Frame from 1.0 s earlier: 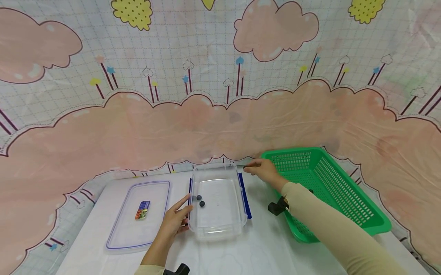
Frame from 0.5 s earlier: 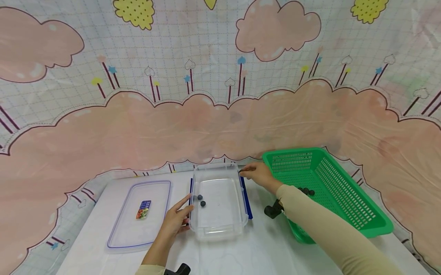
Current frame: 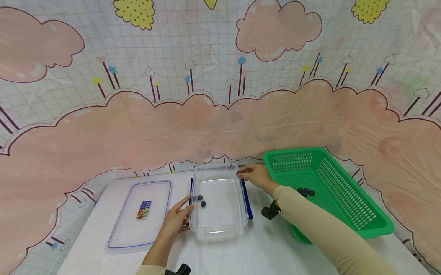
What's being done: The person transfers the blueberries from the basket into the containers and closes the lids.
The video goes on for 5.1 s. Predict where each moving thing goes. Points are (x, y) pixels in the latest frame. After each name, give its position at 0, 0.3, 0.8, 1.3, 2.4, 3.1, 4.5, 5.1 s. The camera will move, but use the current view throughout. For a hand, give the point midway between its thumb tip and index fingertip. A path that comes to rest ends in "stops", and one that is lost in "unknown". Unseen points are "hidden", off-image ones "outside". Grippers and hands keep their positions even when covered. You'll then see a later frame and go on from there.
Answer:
dark blueberry: (238, 173) (234, 173) (228, 175) (224, 175) (216, 174) (212, 180) (206, 194) (206, 194)
right hand: (233, 173) (230, 174) (224, 176) (220, 176) (212, 174) (207, 181) (207, 185) (228, 159)

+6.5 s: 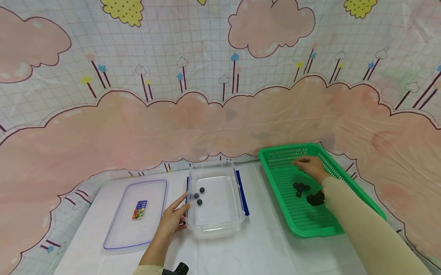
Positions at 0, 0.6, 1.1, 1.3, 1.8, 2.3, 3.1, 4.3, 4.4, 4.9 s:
dark blueberry: (307, 188) (307, 188) (307, 188) (307, 188) (307, 188) (307, 187) (308, 186) (301, 176) (301, 175) (295, 172)
right hand: (289, 162) (294, 173) (299, 179) (300, 180) (302, 184) (301, 187) (302, 186) (296, 175) (294, 174) (290, 171)

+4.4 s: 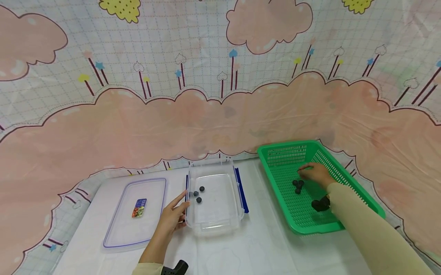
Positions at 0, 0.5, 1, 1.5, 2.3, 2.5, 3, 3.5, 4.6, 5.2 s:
dark blueberry: (300, 172) (294, 169) (288, 168) (280, 168) (272, 168) (268, 168) (261, 168) (258, 167) (240, 170) (231, 172)
right hand: (293, 171) (289, 168) (282, 168) (276, 168) (267, 168) (263, 169) (256, 169) (253, 167) (235, 171) (226, 173)

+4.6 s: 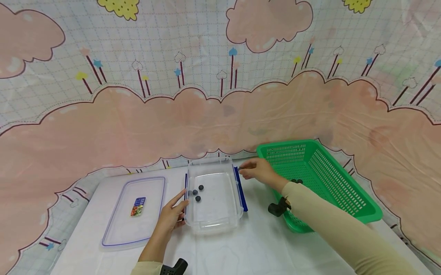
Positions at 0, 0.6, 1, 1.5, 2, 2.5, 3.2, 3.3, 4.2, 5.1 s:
dark blueberry: (240, 169) (230, 171) (223, 173) (216, 175) (210, 175) (210, 176) (206, 183) (206, 183) (200, 194) (200, 194)
right hand: (235, 170) (226, 172) (219, 174) (212, 176) (206, 177) (205, 176) (200, 182) (200, 182) (201, 182) (295, 158)

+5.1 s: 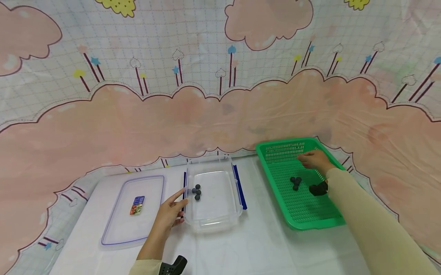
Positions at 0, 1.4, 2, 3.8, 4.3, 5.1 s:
dark blueberry: (298, 180) (299, 180) (299, 181) (290, 170) (285, 170) (275, 169)
right hand: (293, 156) (292, 179) (294, 178) (285, 169) (279, 168) (270, 167)

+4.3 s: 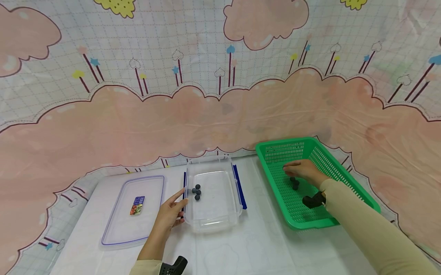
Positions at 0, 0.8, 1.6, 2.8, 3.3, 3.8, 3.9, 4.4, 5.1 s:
dark blueberry: (285, 169) (274, 169) (263, 168) (236, 173) (230, 174) (222, 175) (220, 175) (216, 171) (208, 176)
right hand: (279, 167) (270, 167) (258, 166) (231, 174) (225, 175) (217, 175) (215, 175) (211, 172) (202, 177)

